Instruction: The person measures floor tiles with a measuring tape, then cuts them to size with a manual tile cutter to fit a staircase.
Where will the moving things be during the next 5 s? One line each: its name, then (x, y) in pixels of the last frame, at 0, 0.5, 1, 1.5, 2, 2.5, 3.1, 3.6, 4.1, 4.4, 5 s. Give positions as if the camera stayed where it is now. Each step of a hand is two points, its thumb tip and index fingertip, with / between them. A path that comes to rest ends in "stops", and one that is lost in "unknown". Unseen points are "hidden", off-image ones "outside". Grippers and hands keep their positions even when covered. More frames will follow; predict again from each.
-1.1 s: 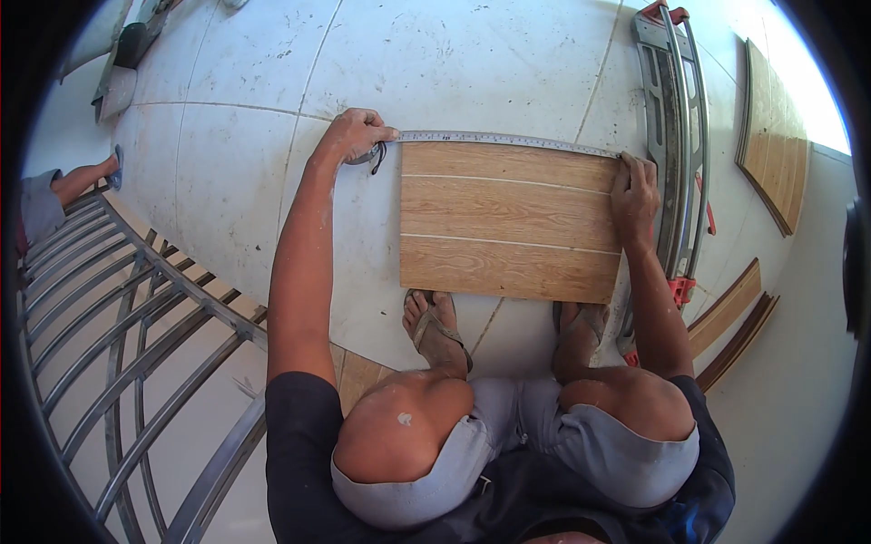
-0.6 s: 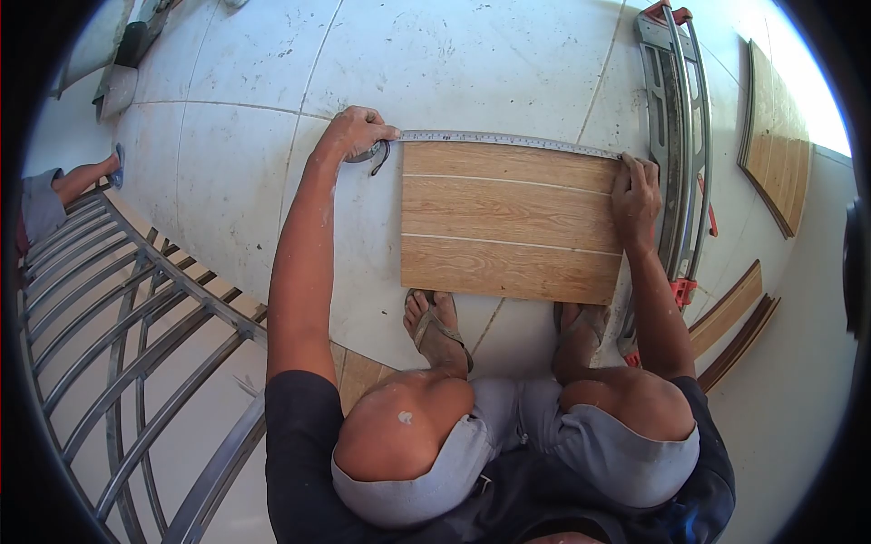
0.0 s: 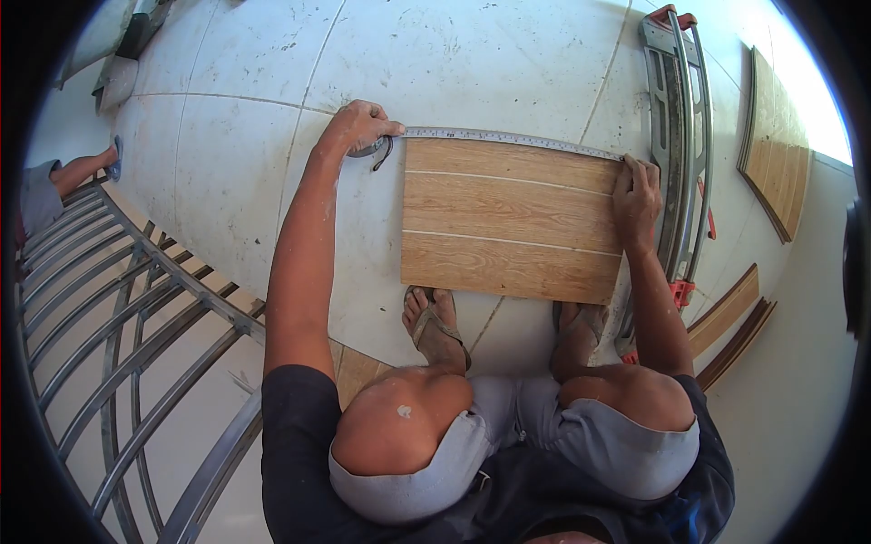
silver tape measure: (365, 146) (365, 145) (365, 144) (375, 144) (369, 145) (369, 145) (371, 152) (301, 437) (308, 502) (331, 476) (361, 411)
left hand: (402, 131)/(382, 132) (403, 132)/(383, 131) (402, 130)/(382, 129) (402, 128)/(382, 133) (403, 131)/(383, 132) (402, 132)/(384, 132) (401, 136)/(381, 137) (303, 421)/(302, 419) (304, 477)/(305, 473) (334, 448)/(334, 447) (372, 392)/(369, 395)
right hand: (629, 170)/(628, 156) (629, 170)/(628, 157) (629, 170)/(628, 157) (633, 171)/(632, 159) (629, 168)/(628, 156) (630, 168)/(629, 156) (630, 166)/(629, 155) outside unknown

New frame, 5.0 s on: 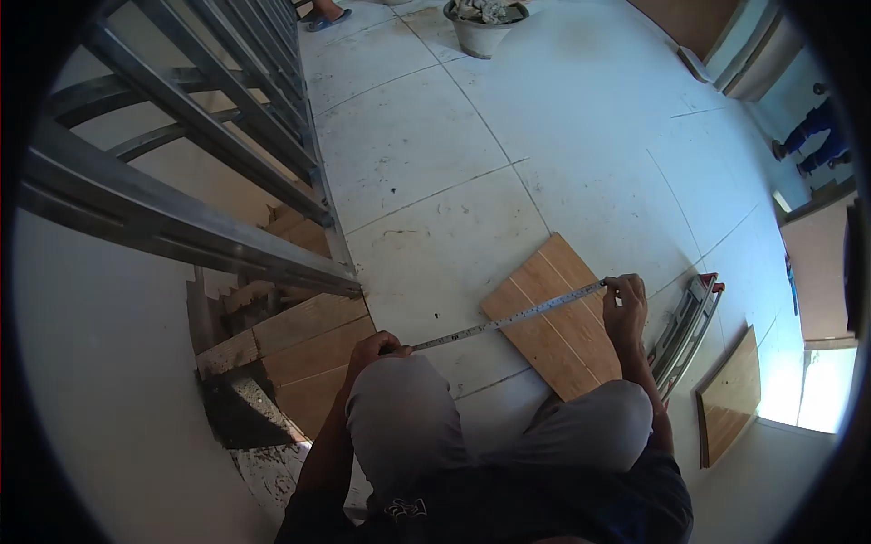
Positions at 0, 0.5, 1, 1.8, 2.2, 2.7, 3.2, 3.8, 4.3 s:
silver tape measure: (397, 352) (239, 437) (283, 441) (313, 438) stops
left hand: (408, 350)/(396, 352) (271, 407)/(262, 406) (267, 437)/(272, 434) (298, 445)/(304, 440) (294, 446)/(300, 442) (295, 447)/(299, 441) (292, 446)/(295, 441) (301, 441)/(306, 437) (297, 441)/(303, 438)

